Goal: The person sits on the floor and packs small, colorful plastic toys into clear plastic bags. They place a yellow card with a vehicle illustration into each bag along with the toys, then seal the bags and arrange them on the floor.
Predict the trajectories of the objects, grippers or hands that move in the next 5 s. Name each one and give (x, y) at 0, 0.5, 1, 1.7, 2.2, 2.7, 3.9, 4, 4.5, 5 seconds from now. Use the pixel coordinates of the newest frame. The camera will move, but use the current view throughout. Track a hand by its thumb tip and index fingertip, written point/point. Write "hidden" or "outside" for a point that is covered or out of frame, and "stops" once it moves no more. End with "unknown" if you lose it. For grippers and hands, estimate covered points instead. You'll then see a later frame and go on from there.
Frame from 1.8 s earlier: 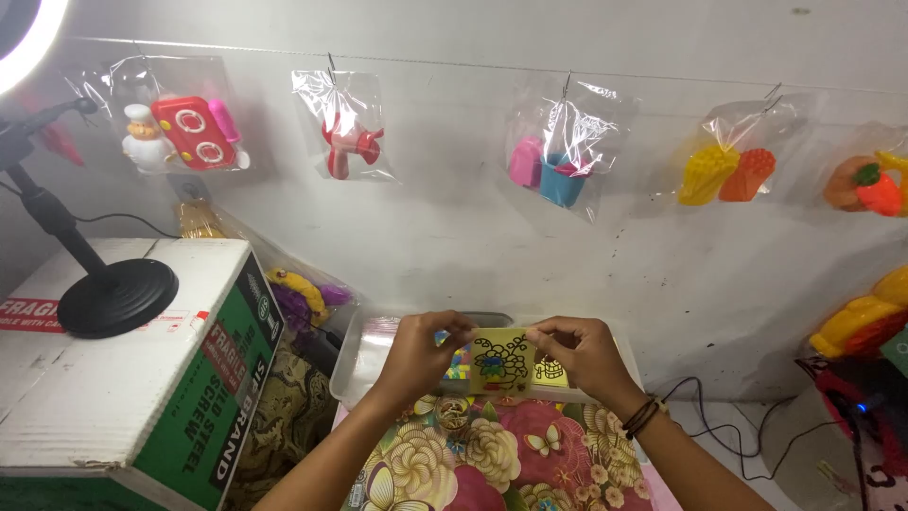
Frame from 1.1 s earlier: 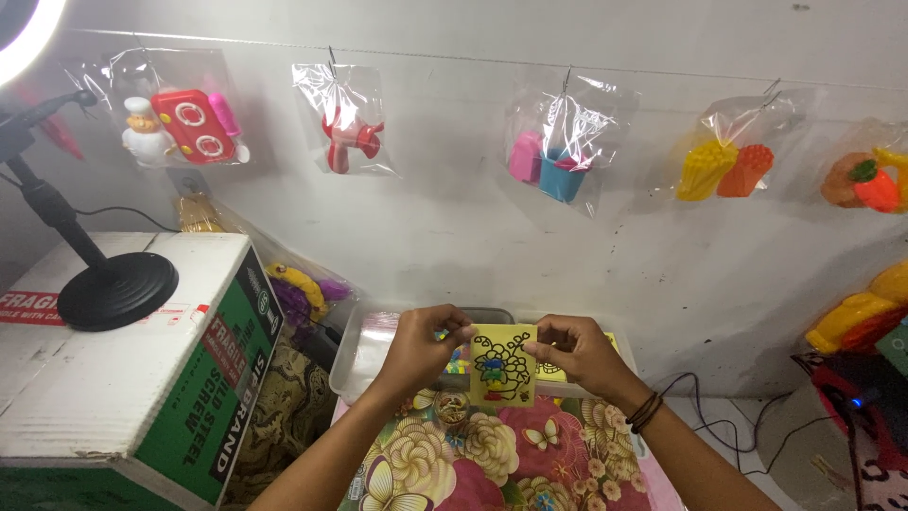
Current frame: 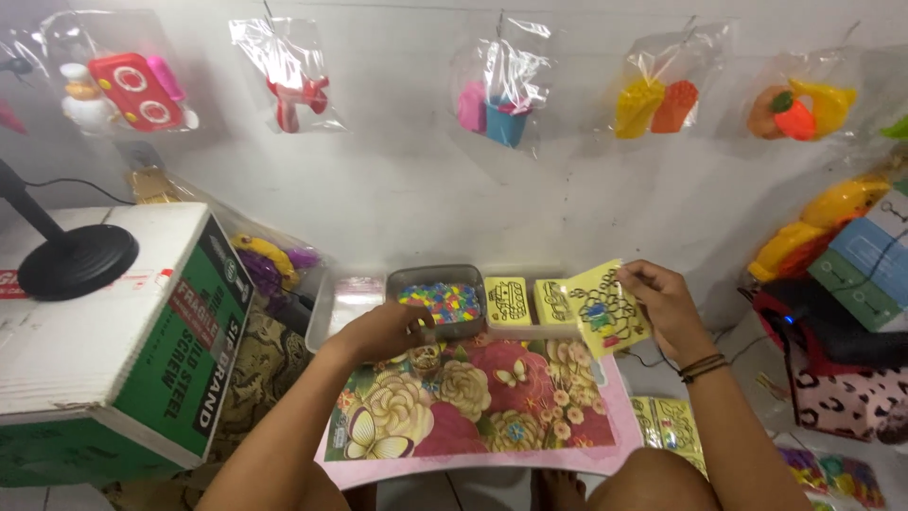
bagged yellow flower card with toys: (606, 309) (690, 392) (751, 476) (744, 485) (723, 470) (672, 404) (644, 391) (646, 391) (660, 402) hidden
left hand: (425, 339)/(430, 331) (453, 333)/(457, 328) (476, 346)/(479, 340) (465, 341)/(465, 341) (449, 344)/(448, 343) (403, 345)/(403, 339) (412, 345)/(412, 343) (414, 346)/(415, 343) (437, 325)/(438, 322) (369, 293)/(370, 288)
right hand: (619, 270)/(615, 279) (714, 363)/(715, 364) (774, 473)/(777, 462) (759, 495)/(774, 481) (741, 478)/(750, 467) (681, 408)/(688, 400) (634, 398)/(652, 387) (637, 400)/(653, 388) (688, 373)/(701, 351) (540, 247)/(536, 223)

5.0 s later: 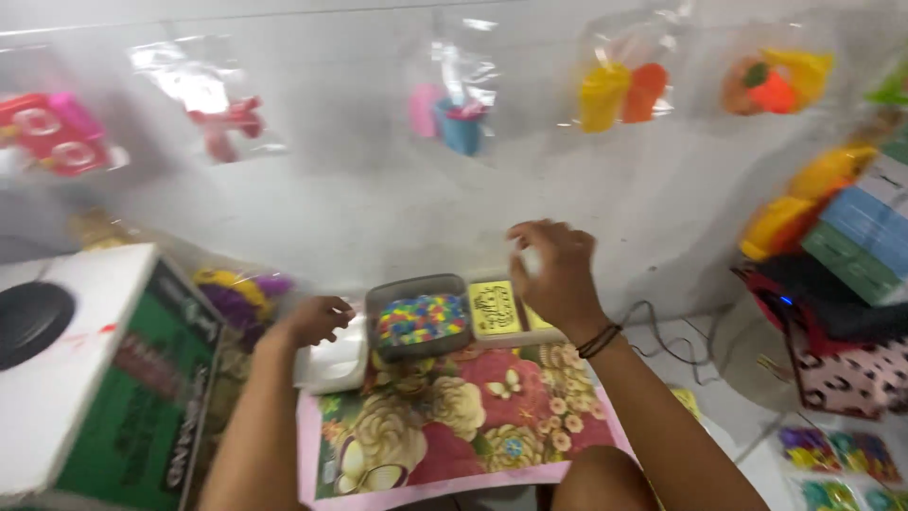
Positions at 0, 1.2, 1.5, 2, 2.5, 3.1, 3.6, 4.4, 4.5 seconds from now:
clear plastic bag: hidden hidden hidden (335, 295) (355, 267) (444, 297) (437, 314) (426, 319) (424, 318)
left hand: (344, 316)/(346, 309) (328, 348)/(336, 330) (328, 344)/(336, 328) (326, 320)/(330, 319) (335, 287)/(349, 280) (415, 313)/(427, 308) (428, 319)/(425, 280) (409, 323)/(407, 318) (405, 320)/(403, 319)
right hand: (513, 260)/(505, 236) (463, 366)/(465, 359) (465, 363)/(462, 355) (470, 359)/(466, 359) (434, 350)/(460, 346) (454, 283)/(458, 290) (452, 294)/(451, 305) (450, 299)/(452, 312) (447, 301)/(449, 314)

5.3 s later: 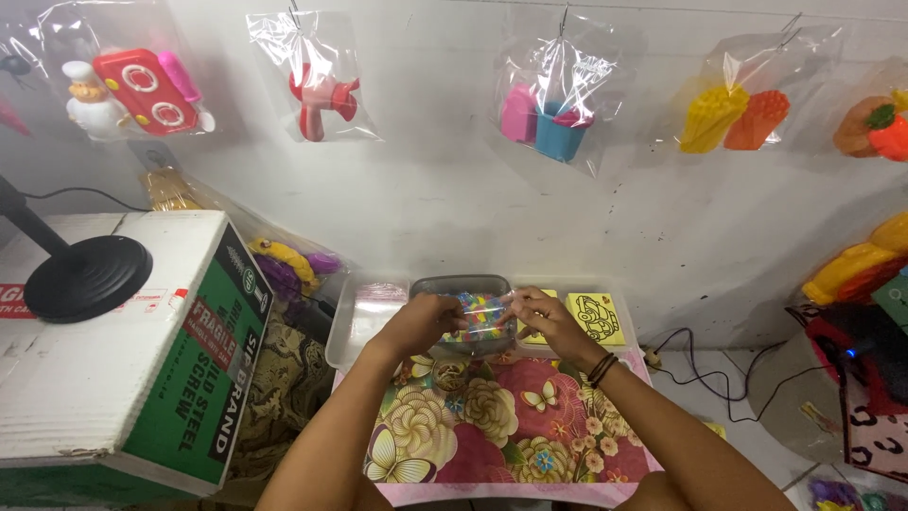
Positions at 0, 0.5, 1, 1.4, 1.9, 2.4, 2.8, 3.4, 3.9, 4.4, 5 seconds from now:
clear plastic bag: (484, 322) (479, 328) (477, 329) (479, 325) (472, 325) stops
yellow car card: (596, 318) (596, 318) (596, 318) (596, 318) (596, 318) (596, 318) (583, 316) (530, 311) (522, 309) (528, 319) (524, 297)
left hand: (464, 324)/(459, 326) (466, 329)/(465, 327) (459, 331)/(461, 325) (455, 332)/(455, 333) (450, 331)/(452, 333) (447, 330)/(451, 334) (449, 330)/(451, 334) (445, 333)/(443, 335) (440, 333)/(437, 334) stops
right hand: (511, 303)/(498, 317) (506, 307)/(495, 344) (503, 310)/(492, 351) (539, 286)/(514, 318) (567, 333)/(566, 322) (574, 334)/(577, 331) (602, 312)/(594, 282) (543, 311)/(531, 306) (537, 310)/(532, 274) (543, 310)/(532, 279) (542, 301)/(544, 290)

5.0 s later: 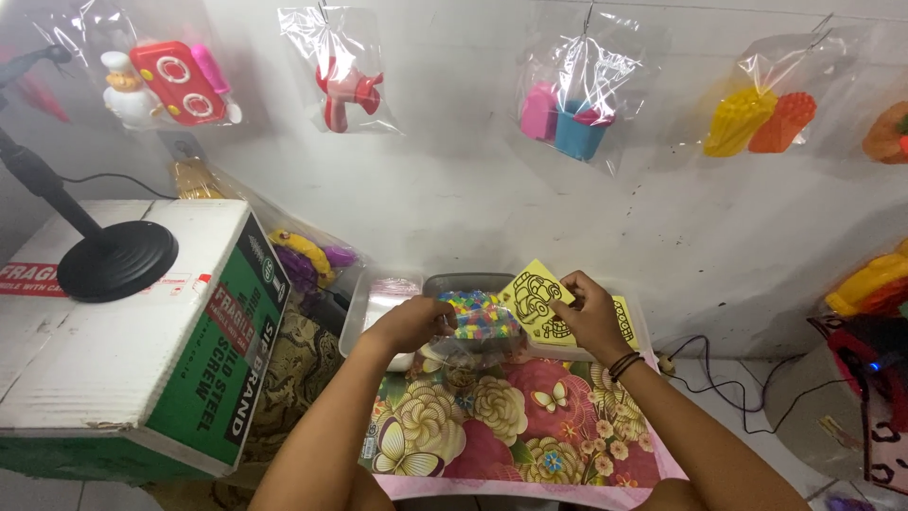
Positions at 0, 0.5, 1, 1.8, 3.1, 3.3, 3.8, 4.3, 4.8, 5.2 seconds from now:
clear plastic bag: (478, 326) (473, 319) (471, 316) (490, 324) (470, 334) (469, 320) (441, 291) (439, 293) (440, 296) (444, 309)
yellow car card: (538, 299) (534, 296) (531, 301) (500, 320) (458, 335) (452, 323) (428, 296) (426, 300) (424, 305) (428, 317)
left hand: (450, 332)/(448, 331) (445, 321)/(445, 323) (447, 317)/(448, 316) (461, 325)/(461, 318) (469, 315)/(464, 309) (453, 307)/(450, 302) (422, 285)/(421, 282) (419, 290)/(418, 286) (419, 292)/(420, 289) (424, 300)/(425, 296)
right hand: (555, 304)/(558, 293) (563, 309)/(561, 291) (561, 309)/(561, 293) (533, 318)/(528, 297) (512, 322)/(501, 317) (508, 324)/(502, 323) (508, 331)/(502, 330) (483, 328)/(498, 331) (488, 326)/(503, 326) (519, 301)/(510, 282)

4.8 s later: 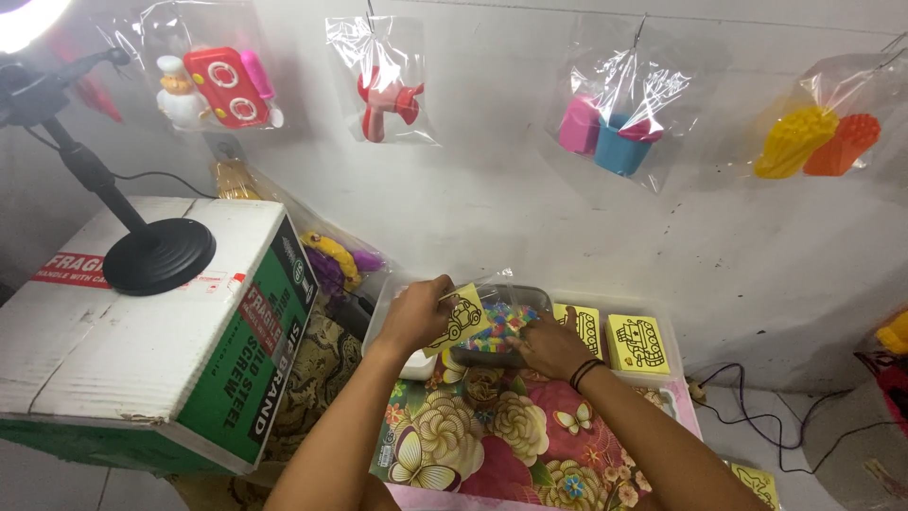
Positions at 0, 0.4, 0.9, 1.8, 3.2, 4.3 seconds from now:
clear plastic bag: (470, 308) (473, 322) (486, 343) (500, 372) (515, 365) (517, 365)
yellow car card: (458, 317) (462, 327) (473, 349) (497, 375) (508, 368) (508, 369)
small packet of colorful pieces: hidden (545, 309) (547, 322) (515, 348) (501, 340) (500, 339)
left hand: (450, 302)/(450, 300) (454, 311)/(455, 306) (474, 329)/(473, 322) (506, 355)/(503, 346) (501, 359)/(500, 341) (501, 360)/(499, 342)
right hand: (515, 342)/(529, 343) (549, 318)/(541, 298) (551, 328)/(546, 300) (522, 353)/(526, 338) (528, 343)/(533, 341) (518, 345)/(527, 345)

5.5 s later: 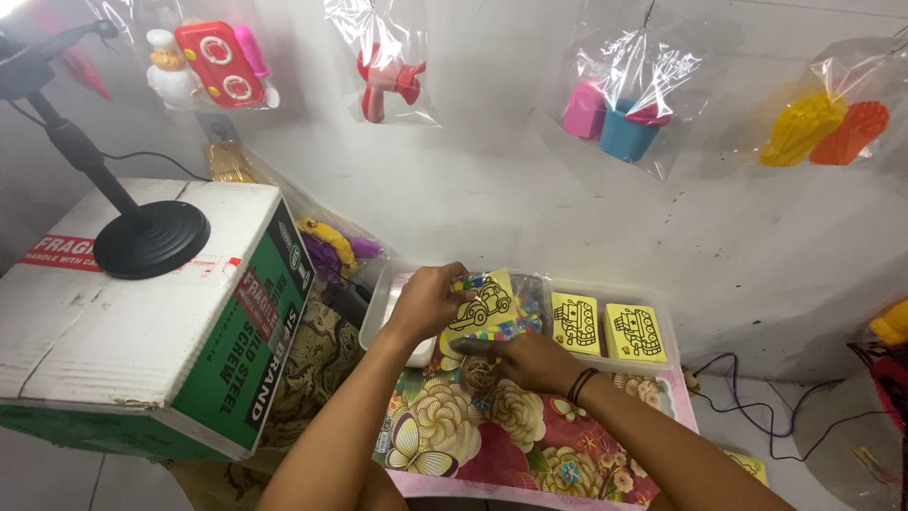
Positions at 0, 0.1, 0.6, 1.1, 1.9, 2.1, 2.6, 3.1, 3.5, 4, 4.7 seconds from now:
right hand: (498, 368)/(492, 360) (493, 368)/(488, 362) (487, 368)/(487, 370) (482, 373)/(481, 372) (481, 360)/(467, 349) (482, 357)/(470, 348) (483, 360)/(489, 358) (486, 352)/(485, 344) (479, 361)/(482, 357) (508, 343)/(508, 341) (535, 385)/(530, 370)

